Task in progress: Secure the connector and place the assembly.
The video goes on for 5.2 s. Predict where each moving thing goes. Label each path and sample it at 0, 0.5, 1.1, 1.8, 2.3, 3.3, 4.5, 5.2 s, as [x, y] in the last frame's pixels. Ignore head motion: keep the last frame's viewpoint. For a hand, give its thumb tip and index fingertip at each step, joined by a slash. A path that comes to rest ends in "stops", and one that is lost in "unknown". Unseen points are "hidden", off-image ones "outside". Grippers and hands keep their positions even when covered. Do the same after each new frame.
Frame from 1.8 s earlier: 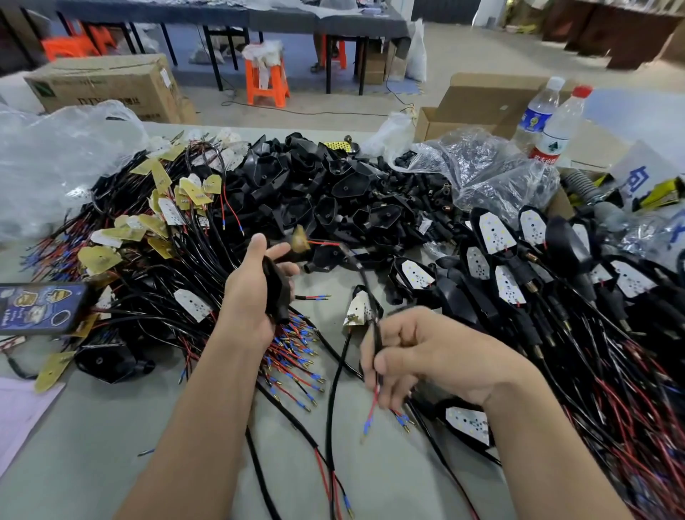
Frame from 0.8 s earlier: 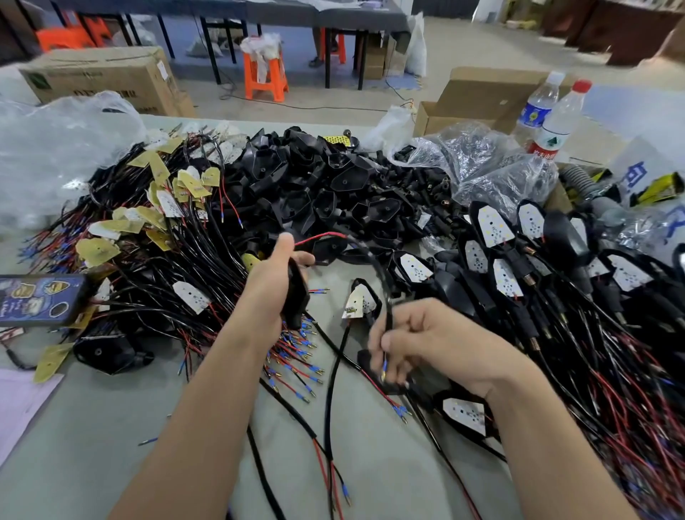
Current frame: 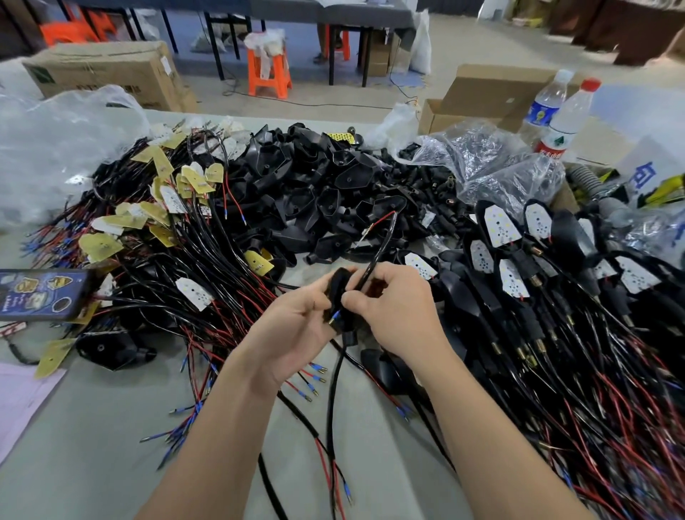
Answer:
black plastic housing shell: [339, 297] [333, 290] [345, 281] [345, 277] [375, 265] [381, 266] [396, 305] [375, 288]
LED board with black cable: [383, 247] [378, 257] [380, 260] [391, 252] [391, 252] [278, 287] [363, 297] [359, 299]
left hand: [333, 306]/[365, 275] [332, 297]/[337, 270] [324, 280]/[342, 278] [323, 299]/[337, 270] [325, 303]/[327, 294] [178, 280]/[175, 269] [348, 294]/[364, 285] [363, 301]/[363, 275]
right hand: [344, 299]/[351, 295] [347, 297]/[346, 304] [341, 295]/[358, 323] [353, 276]/[363, 273] [380, 263]/[374, 263] [409, 255]/[396, 257] [405, 305]/[395, 286] [387, 301]/[390, 295]

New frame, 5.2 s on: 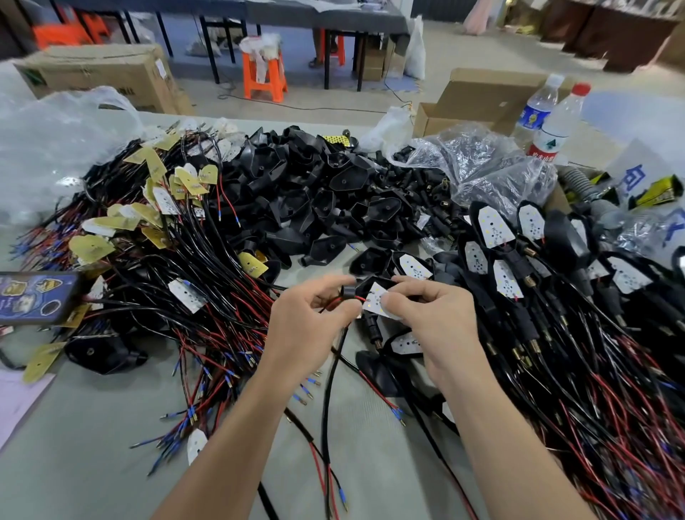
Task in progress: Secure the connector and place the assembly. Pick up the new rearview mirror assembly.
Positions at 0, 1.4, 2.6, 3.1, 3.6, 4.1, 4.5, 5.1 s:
black plastic housing shell: [369, 288] [384, 336] [354, 411] [353, 424] [349, 422] [348, 435] [347, 432] [312, 370]
LED board with black cable: [353, 299] [316, 287] [336, 292] [338, 313] [337, 326] [342, 309] [344, 298] [367, 274]
left hand: [358, 301]/[358, 275] [304, 266]/[279, 305] [305, 250]/[310, 296] [335, 285]/[345, 313] [341, 301]/[343, 328] [351, 311]/[347, 343] [345, 320]/[340, 346] [336, 356]/[349, 314]
right hand: [381, 301]/[384, 295] [389, 338]/[375, 319] [335, 314]/[329, 331] [333, 336]/[333, 351] [361, 326]/[347, 311] [323, 248]/[320, 248] [340, 209]/[338, 207] [409, 192]/[409, 190]

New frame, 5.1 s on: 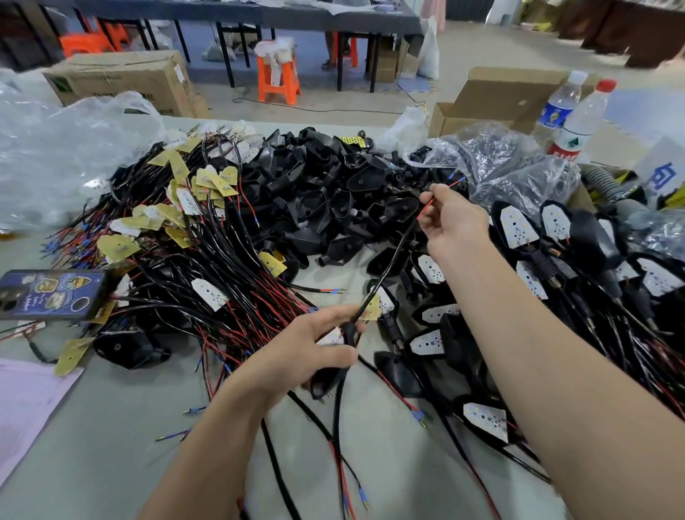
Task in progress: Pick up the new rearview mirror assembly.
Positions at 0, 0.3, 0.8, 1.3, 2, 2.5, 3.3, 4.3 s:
black plastic housing shell: [331, 370] [319, 327] [332, 321] [341, 316] [340, 312] [344, 314] [350, 329] [380, 405]
LED board with black cable: [385, 274] [343, 276] [358, 284] [363, 274] [347, 265] [341, 266] [356, 285] [401, 341]
left hand: [355, 356]/[368, 314] [342, 322]/[330, 274] [354, 335]/[326, 313] [334, 304]/[326, 320] [343, 318]/[356, 334] [350, 327]/[352, 353] [336, 331]/[354, 320] [310, 255]/[320, 250]
right hand: [427, 192]/[428, 190] [372, 255]/[363, 270] [344, 317]/[332, 314] [359, 294]/[358, 285] [347, 312]/[345, 291] [354, 311]/[353, 318] [353, 265]/[347, 282] [330, 276]/[329, 293]

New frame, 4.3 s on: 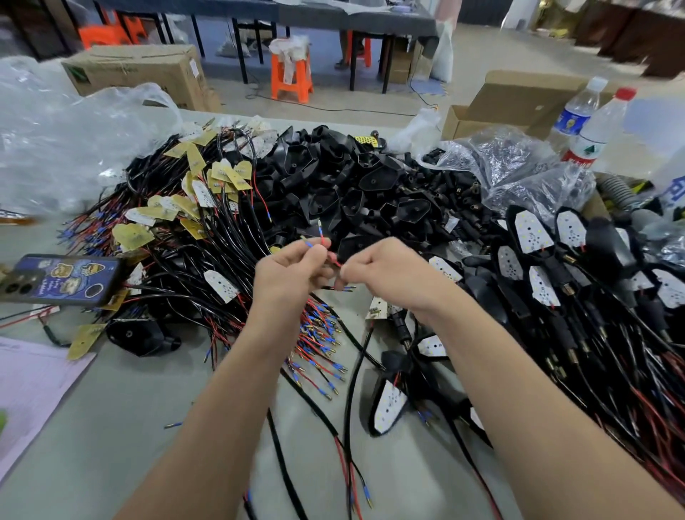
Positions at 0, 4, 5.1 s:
black plastic housing shell: [387, 403] hidden [383, 422]
LED board with black cable: [411, 341] [419, 276] [371, 342]
left hand: [323, 252]/[333, 247] [437, 231]/[440, 241] [347, 262]/[352, 261]
right hand: [342, 273]/[340, 290] [419, 260]/[411, 266] [370, 275]/[363, 279]

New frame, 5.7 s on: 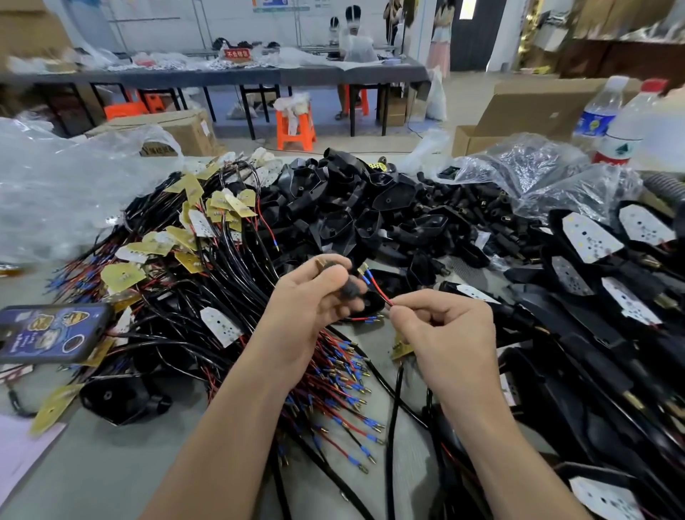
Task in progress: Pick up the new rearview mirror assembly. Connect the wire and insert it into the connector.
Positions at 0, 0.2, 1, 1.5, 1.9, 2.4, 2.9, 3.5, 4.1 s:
black plastic housing shell: [447, 499] [447, 501] outside outside outside outside outside outside outside
LED board with black cable: [430, 402] [425, 406] [426, 405] [425, 401] [426, 401] [427, 401] [426, 398] [378, 397] [338, 405]
black connector stem with threaded brass tip: [345, 282] [344, 311] [329, 286] [340, 281] [337, 277] [349, 279] [395, 308] [341, 296] [327, 298]
left hand: [345, 273]/[357, 269] [361, 296]/[377, 289] [357, 276]/[363, 294] [326, 268]/[342, 266] [318, 263]/[335, 263] [343, 261]/[346, 269] [395, 298]/[402, 288] [312, 267]/[349, 271] [300, 261]/[333, 272]
right hand: [391, 309]/[386, 304] [382, 314]/[377, 318] [383, 308]/[377, 315] [396, 306]/[390, 313] [397, 308]/[392, 317] [403, 302]/[401, 316] [413, 308]/[397, 292] [418, 281]/[417, 329] [368, 341]/[365, 366]

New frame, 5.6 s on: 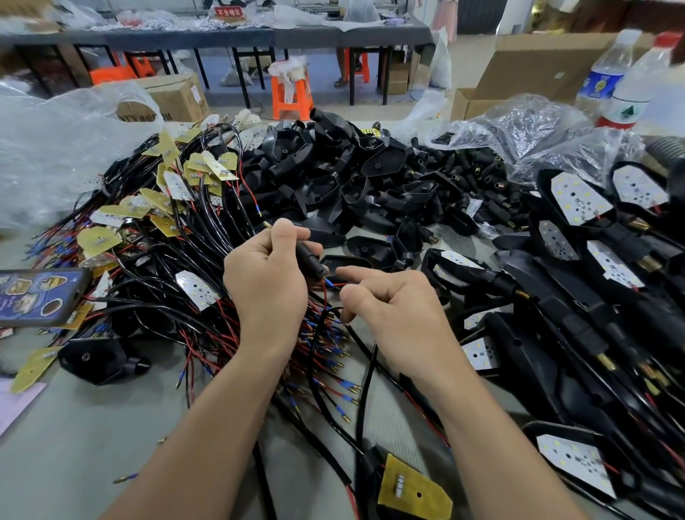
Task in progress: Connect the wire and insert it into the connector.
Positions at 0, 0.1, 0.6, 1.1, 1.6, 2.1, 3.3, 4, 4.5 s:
black plastic housing shell: [377, 480] [377, 481] [374, 480] [366, 484] [368, 484] [368, 486] [376, 477] [392, 479] [385, 474]
LED board with black cable: [311, 375] [304, 376] [309, 380] [316, 408] [316, 381] [312, 392] [329, 372] [349, 366] [352, 364]
black connector stem with threaded brass tip: [307, 261] [309, 263] [306, 264] [313, 269] [311, 264] [312, 264] [328, 284] [338, 282] [336, 281]
left hand: [282, 217]/[315, 232] [283, 219]/[316, 235] [274, 236]/[304, 243] [279, 244]/[306, 246] [280, 238]/[305, 243] [280, 239]/[306, 244] [307, 230]/[322, 222] [319, 234]/[340, 231] [327, 246]/[327, 230]
right hand: [343, 296]/[342, 322] [345, 296]/[348, 325] [344, 289]/[343, 309] [334, 287]/[357, 317] [349, 284]/[351, 294] [343, 289]/[333, 297] [319, 300]/[332, 325] [321, 305]/[332, 326] [331, 298]/[341, 301]

